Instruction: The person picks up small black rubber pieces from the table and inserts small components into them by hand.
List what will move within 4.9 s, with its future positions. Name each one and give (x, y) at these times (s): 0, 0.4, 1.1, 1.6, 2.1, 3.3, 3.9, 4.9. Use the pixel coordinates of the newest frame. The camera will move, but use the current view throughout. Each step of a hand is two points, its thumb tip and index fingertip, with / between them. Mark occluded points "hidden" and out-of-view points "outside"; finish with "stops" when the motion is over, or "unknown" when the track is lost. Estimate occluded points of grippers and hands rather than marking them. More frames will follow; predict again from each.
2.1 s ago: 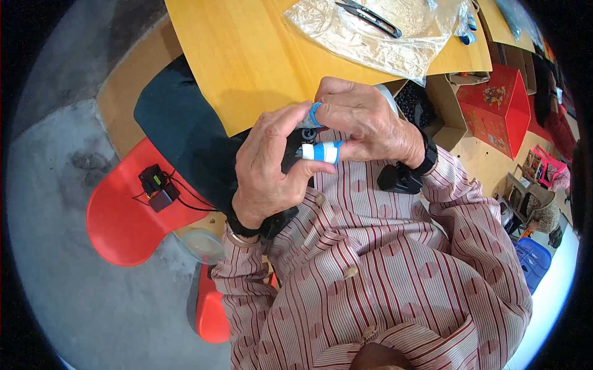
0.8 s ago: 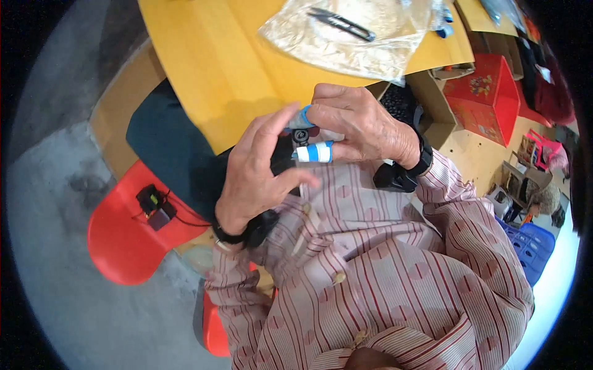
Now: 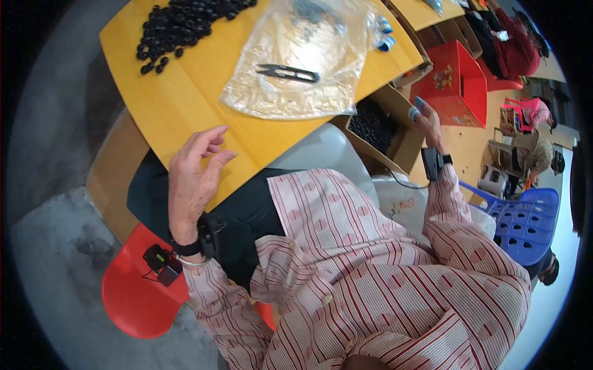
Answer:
small black rubber wheel: hidden hidden hidden hidden (200, 81) (202, 114) (214, 120) (205, 119)
left hand: (224, 153)/(221, 127) (219, 119)/(217, 104) (216, 115)/(213, 104) (217, 115)/(214, 104) (203, 107)/(196, 94) (205, 122)/(203, 102) (216, 127)/(211, 112) (207, 124)/(204, 113)
right hand: (415, 109)/(414, 99) (410, 53)/(408, 36) (224, 33)/(215, 20) (224, 34)/(215, 24) (205, 75)/(197, 59) (221, 108)/(211, 96) (247, 104)/(232, 86) (325, 51)/(323, 35)

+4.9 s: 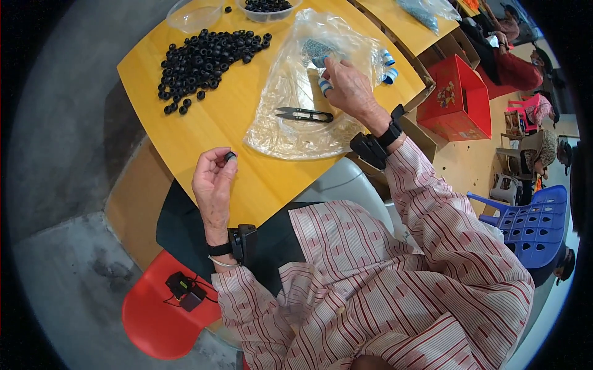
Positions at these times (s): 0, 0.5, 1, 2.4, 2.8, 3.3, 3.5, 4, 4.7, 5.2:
right hand: (332, 87)/(329, 72) (326, 84)/(325, 68) (327, 84)/(330, 73) (326, 85)/(314, 76) (321, 87)/(311, 79) (302, 101)/(289, 88) (268, 132)/(256, 121) (257, 144)/(238, 137) (244, 140)/(217, 125) (265, 165)/(239, 160)

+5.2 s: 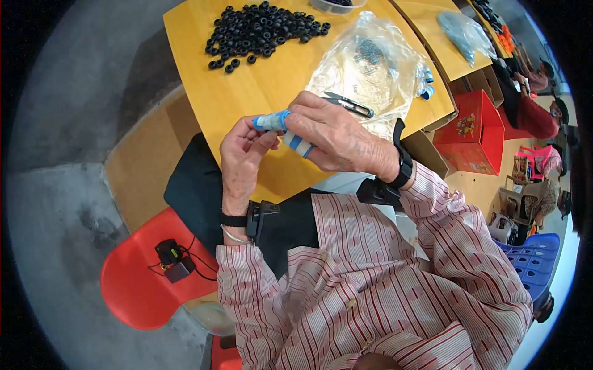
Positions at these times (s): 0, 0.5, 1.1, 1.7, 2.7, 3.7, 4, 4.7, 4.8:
small black rubber wheel: (271, 126) (272, 131) (267, 127) (264, 124) (265, 124) (244, 152) (250, 175) (300, 221) (310, 231)
tiny metal axle pin: (272, 125) (273, 129) (267, 126) (265, 123) (266, 122) (243, 149) (249, 173) (300, 219) (310, 230)
small black plastic bracket: hidden hidden hidden hidden hidden (262, 153) (268, 187) (333, 228) (340, 231)
left hand: (273, 133)/(271, 121) (274, 136)/(272, 125) (271, 135)/(267, 122) (267, 131)/(264, 118) (269, 130)/(264, 117) (248, 157)/(238, 145) (254, 179)/(243, 167) (305, 230)/(292, 210) (314, 241)/(301, 220)
right hand: (309, 141)/(289, 128) (311, 119)/(295, 104) (371, 71)/(369, 61) (297, 51)/(284, 40) (298, 54)/(287, 44) (271, 157)/(253, 111) (276, 190)/(256, 153) (341, 231)/(325, 205) (354, 231)/(336, 201)

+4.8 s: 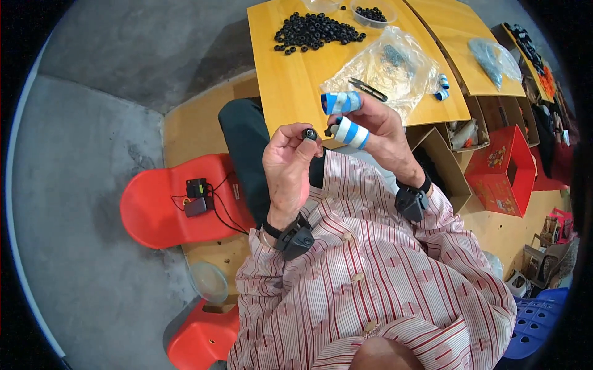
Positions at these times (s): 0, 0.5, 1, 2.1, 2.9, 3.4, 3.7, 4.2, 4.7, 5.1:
small black rubber wheel: (309, 134) (325, 144) (328, 144) (327, 148) (326, 152) (328, 155) (326, 154) (326, 153) hidden hidden
tiny metal axle pin: (309, 133) (325, 144) hidden hidden hidden hidden hidden hidden hidden hidden
small black plastic bracket: (329, 131) (334, 137) (334, 136) (335, 143) (334, 149) (335, 156) (333, 157) (333, 155) (334, 154) (334, 161)
left hand: (310, 141)/(306, 127) (329, 154)/(322, 137) (334, 153)/(327, 137) (327, 153)/(324, 142) (324, 157)/(322, 145) (327, 161)/(319, 147) (326, 159)/(321, 147) (322, 157)/(320, 144) (326, 157)/(328, 148) (324, 161)/(328, 153)
right hand: (339, 131)/(328, 107) (343, 135)/(334, 112) (343, 138)/(334, 114) (340, 148)/(332, 120) (339, 155)/(333, 125) (344, 159)/(334, 121) (341, 161)/(332, 123) (339, 159)/(333, 126) (338, 160)/(330, 127) (345, 173)/(337, 137)

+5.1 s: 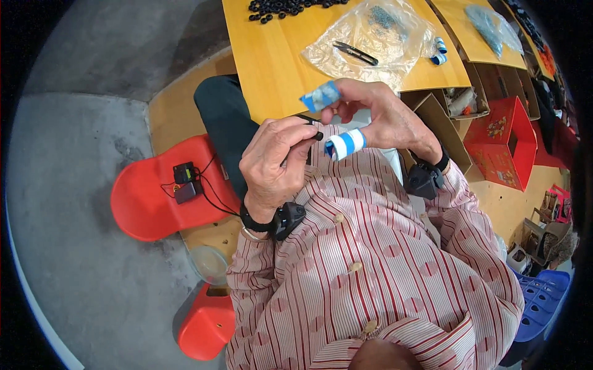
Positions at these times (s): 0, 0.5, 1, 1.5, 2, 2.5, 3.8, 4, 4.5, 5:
small black plastic bracket: (319, 136) (318, 137) (317, 144) (321, 150) (324, 155) (321, 161) (320, 157) (318, 159) (318, 159) (314, 162)
left hand: (307, 137)/(310, 128) (313, 149)/(320, 138) (313, 154)/(316, 147) (314, 158)/(321, 151) (311, 157)/(312, 142) (340, 192)/(310, 131) (339, 181)/(311, 135) (339, 183)/(312, 134) (335, 183)/(308, 137) (332, 183)/(305, 140)
right hand: (331, 150)/(320, 108) (331, 154)/(333, 119) (332, 163)/(336, 128) (331, 178)/(322, 148) (326, 172)/(331, 142) (333, 173)/(333, 143) (325, 171)/(333, 146) (326, 171)/(334, 145) stops

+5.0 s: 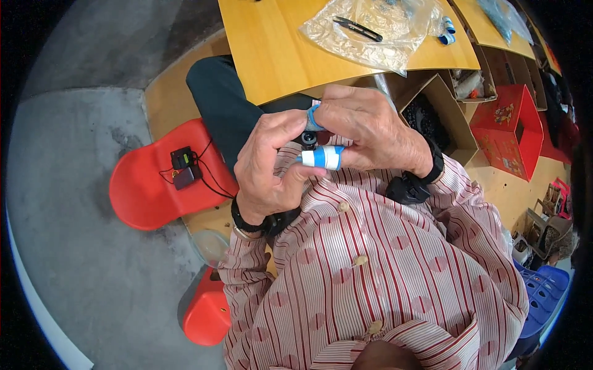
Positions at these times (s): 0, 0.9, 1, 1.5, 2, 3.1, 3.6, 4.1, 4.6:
left hand: (330, 169)/(299, 123) (332, 179)/(302, 111) (333, 181)/(302, 111) (337, 176)/(302, 111) (339, 185)/(303, 119) (335, 173)/(313, 111) (284, 127)/(281, 102) (282, 116)/(278, 98) (284, 90)/(282, 78)
right hand: (328, 155)/(331, 131) (327, 148)/(323, 128) (327, 151)/(325, 129) (323, 154)/(324, 132) (320, 166)/(329, 141) (332, 156)/(338, 131) (454, 100)/(460, 97) (467, 100)/(461, 87) (320, 0)/outside

